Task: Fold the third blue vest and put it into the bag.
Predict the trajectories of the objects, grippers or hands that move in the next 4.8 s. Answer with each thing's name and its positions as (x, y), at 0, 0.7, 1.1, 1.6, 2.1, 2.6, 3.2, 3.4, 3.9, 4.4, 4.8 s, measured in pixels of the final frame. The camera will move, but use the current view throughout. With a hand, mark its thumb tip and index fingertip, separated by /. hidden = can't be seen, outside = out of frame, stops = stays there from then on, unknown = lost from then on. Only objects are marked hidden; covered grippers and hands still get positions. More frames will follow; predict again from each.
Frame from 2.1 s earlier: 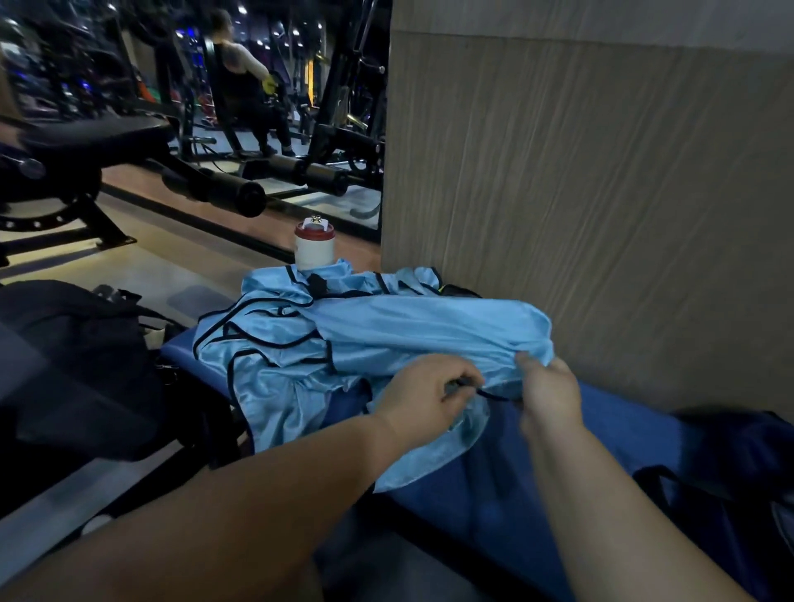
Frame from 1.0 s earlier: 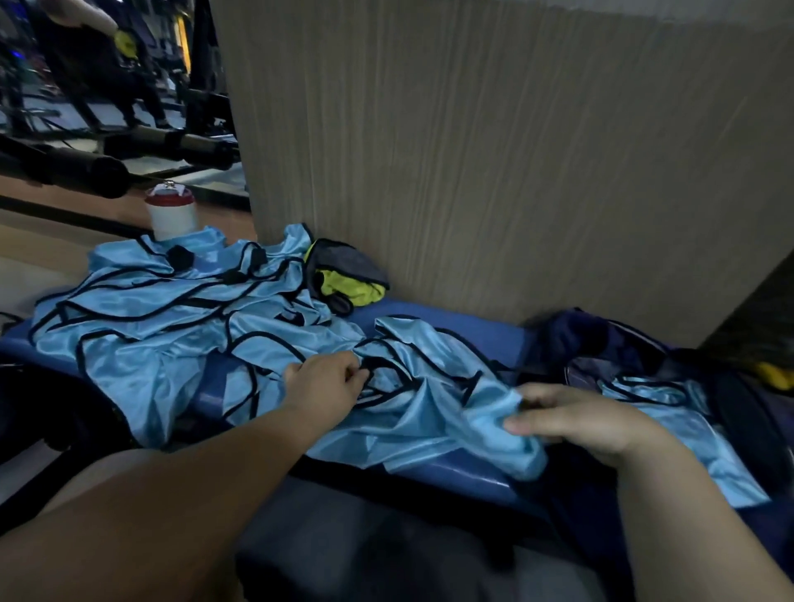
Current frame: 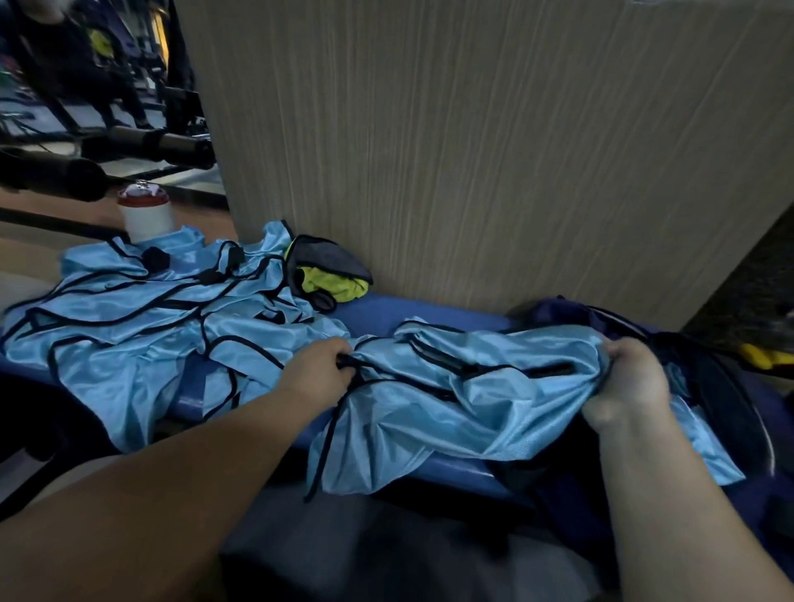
light blue vest with black trim: (453, 397) (431, 429) (432, 435) (451, 451) (453, 455) (447, 457) (451, 474) (444, 474) (434, 466) (419, 454) (417, 444)
left hand: (350, 366)/(352, 358) (408, 362)/(386, 334) (354, 330)/(354, 327) (344, 324)/(359, 307) (363, 326)/(372, 304) (357, 316)/(335, 329) (397, 303)/(390, 303) (406, 319)/(405, 323) (441, 302)/(440, 293) (423, 269)/(417, 251) (431, 203)/(414, 244)
right hand: (584, 352)/(587, 342) (489, 374)/(481, 354) (491, 381)/(482, 386) (536, 348)/(530, 330) (546, 345)/(543, 337) (509, 357)/(522, 369) (492, 353)/(501, 363) (478, 361)/(495, 390) (416, 319)/(440, 346) (447, 246)/(455, 283) (456, 224)/(470, 266)

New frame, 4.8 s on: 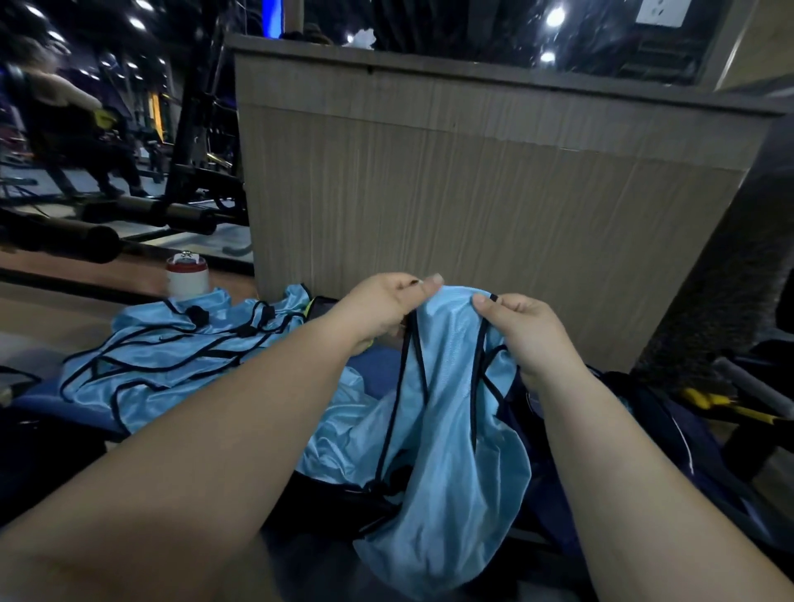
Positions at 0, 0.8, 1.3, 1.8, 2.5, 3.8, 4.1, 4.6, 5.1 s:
light blue vest with black trim: (444, 441) (414, 455) (400, 404) (422, 373) (434, 458) (418, 466) (412, 456) (421, 462) (408, 448)
left hand: (449, 280)/(434, 305) (320, 275)/(326, 290) (349, 337)/(374, 262) (349, 246)/(354, 250) (350, 307)/(358, 285) (325, 269)/(312, 266) (327, 239)/(310, 249) (331, 256)/(340, 259) (459, 269)/(452, 271)
right hand: (467, 293)/(474, 319) (524, 390)/(552, 381) (560, 339)/(555, 329) (585, 291)/(587, 272) (556, 295)/(551, 296) (522, 326)/(529, 322) (517, 338)/(521, 323) (529, 300)/(526, 299) (430, 294)/(456, 312)

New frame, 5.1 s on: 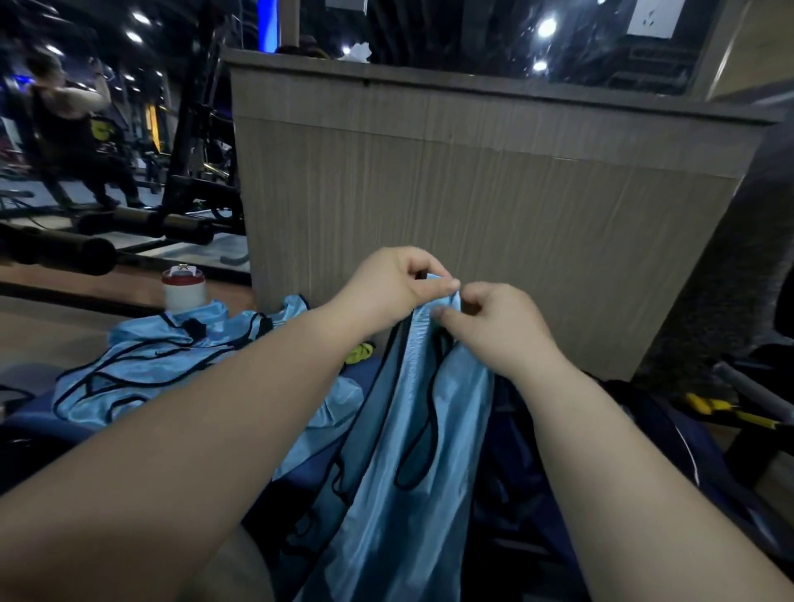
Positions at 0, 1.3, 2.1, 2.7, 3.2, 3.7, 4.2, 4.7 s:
light blue vest with black trim: (409, 465) (384, 494) (395, 466) (388, 483) (415, 453) (420, 446) (435, 429) (445, 434)
left hand: (458, 282)/(451, 284) (439, 331)/(422, 333) (287, 283)/(285, 292) (347, 301)/(343, 311) (434, 300)/(428, 299) (446, 277)/(452, 298) (437, 296)/(443, 268) (438, 317)/(446, 316)
right hand: (429, 307)/(456, 326) (441, 367)/(446, 343) (547, 345)/(553, 347) (493, 350)/(478, 334) (455, 328)/(431, 308) (449, 309)/(462, 320) (448, 280)/(476, 286) (460, 303)/(469, 278)

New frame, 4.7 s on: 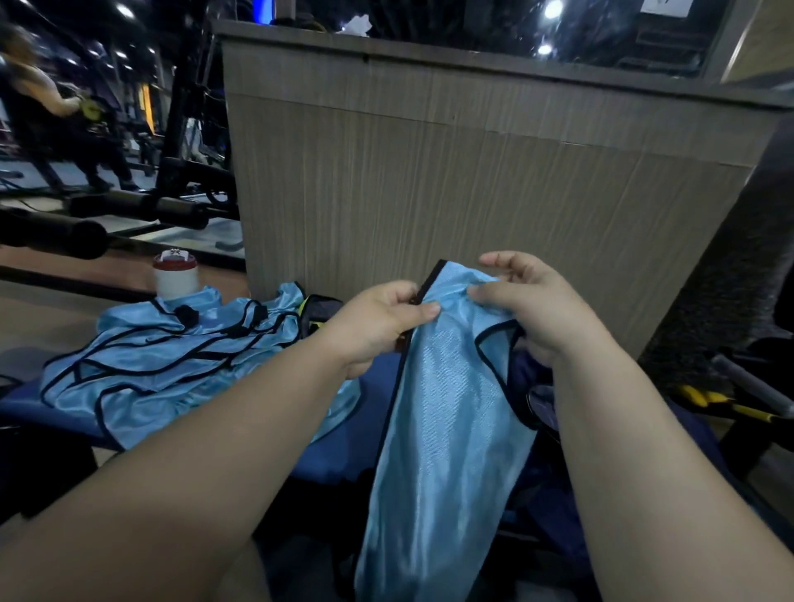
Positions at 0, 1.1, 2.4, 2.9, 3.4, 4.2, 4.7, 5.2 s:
light blue vest with black trim: (444, 428) (431, 407) (443, 419) (451, 418) (451, 425) (372, 385) (364, 384) (351, 416)
left hand: (438, 307)/(446, 306) (402, 392)/(401, 387) (446, 407)/(436, 394) (424, 382)/(423, 374) (438, 385)/(425, 371) (310, 334)/(309, 330) (272, 346)/(272, 343) (251, 332)/(251, 315)
right hand: (462, 293)/(472, 267) (572, 304)/(567, 290) (510, 317)/(503, 303) (508, 312)/(505, 306) (481, 302)/(478, 300) (470, 330)/(477, 338) (465, 368)/(471, 373) (452, 384)/(473, 392)

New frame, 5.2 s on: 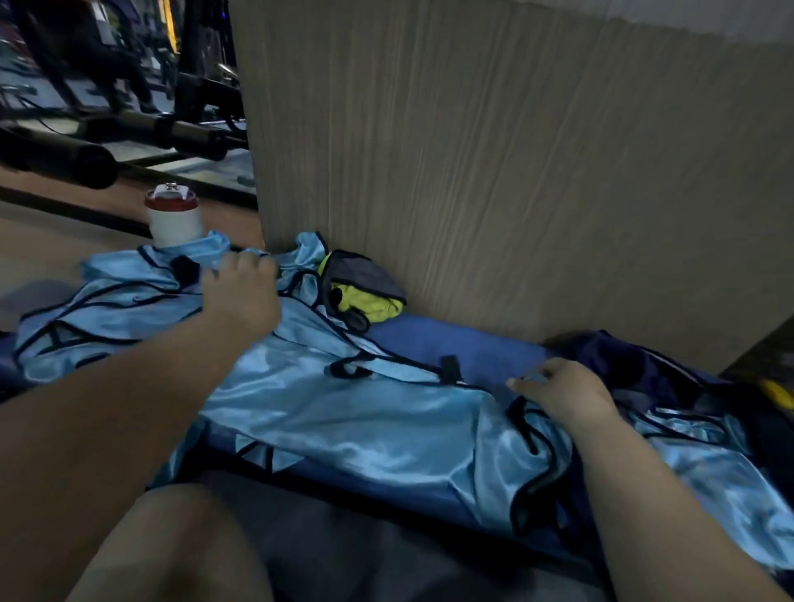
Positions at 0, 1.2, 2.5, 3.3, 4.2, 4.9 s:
light blue vest with black trim: (378, 410) (469, 436) (437, 420) (442, 421) (406, 426) (397, 427)
left hand: (259, 297)/(260, 275) (453, 393)/(443, 366) (561, 480)/(562, 422) (549, 465)/(544, 408) (446, 334)/(444, 345) (412, 367)/(420, 361)
right hand: (508, 381)/(531, 391) (716, 421)/(701, 426) (687, 418)/(687, 423) (706, 384)/(696, 370) (477, 359)/(488, 331) (492, 464)/(507, 423)

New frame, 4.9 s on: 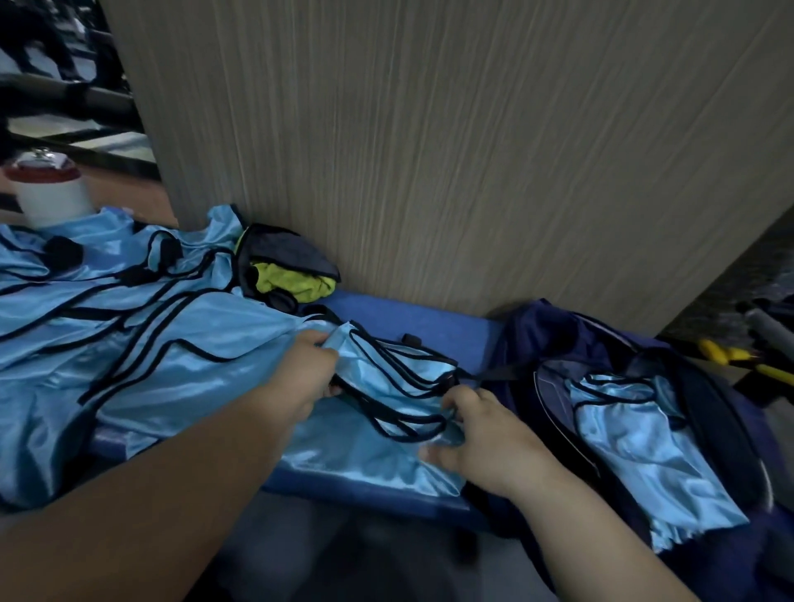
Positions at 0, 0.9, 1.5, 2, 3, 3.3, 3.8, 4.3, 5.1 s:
light blue vest with black trim: (316, 416) (286, 382) (301, 370) (367, 415) (383, 424) (382, 412) (394, 429) (326, 404) (368, 419)
left hand: (336, 349)/(346, 342) (433, 399)/(417, 340) (429, 350)/(426, 351) (440, 307)/(432, 335) (462, 322)/(466, 320) (468, 350)/(461, 307) (458, 332)/(472, 324) (437, 419)/(433, 365) (307, 354)/(316, 335)
right hand: (414, 448)/(436, 402) (402, 483)/(432, 456) (446, 474)/(415, 461) (481, 460)/(454, 461) (456, 432)/(481, 433) (475, 445)/(480, 406) (484, 444)/(491, 385) (487, 417)/(467, 367) (500, 419)/(492, 373)

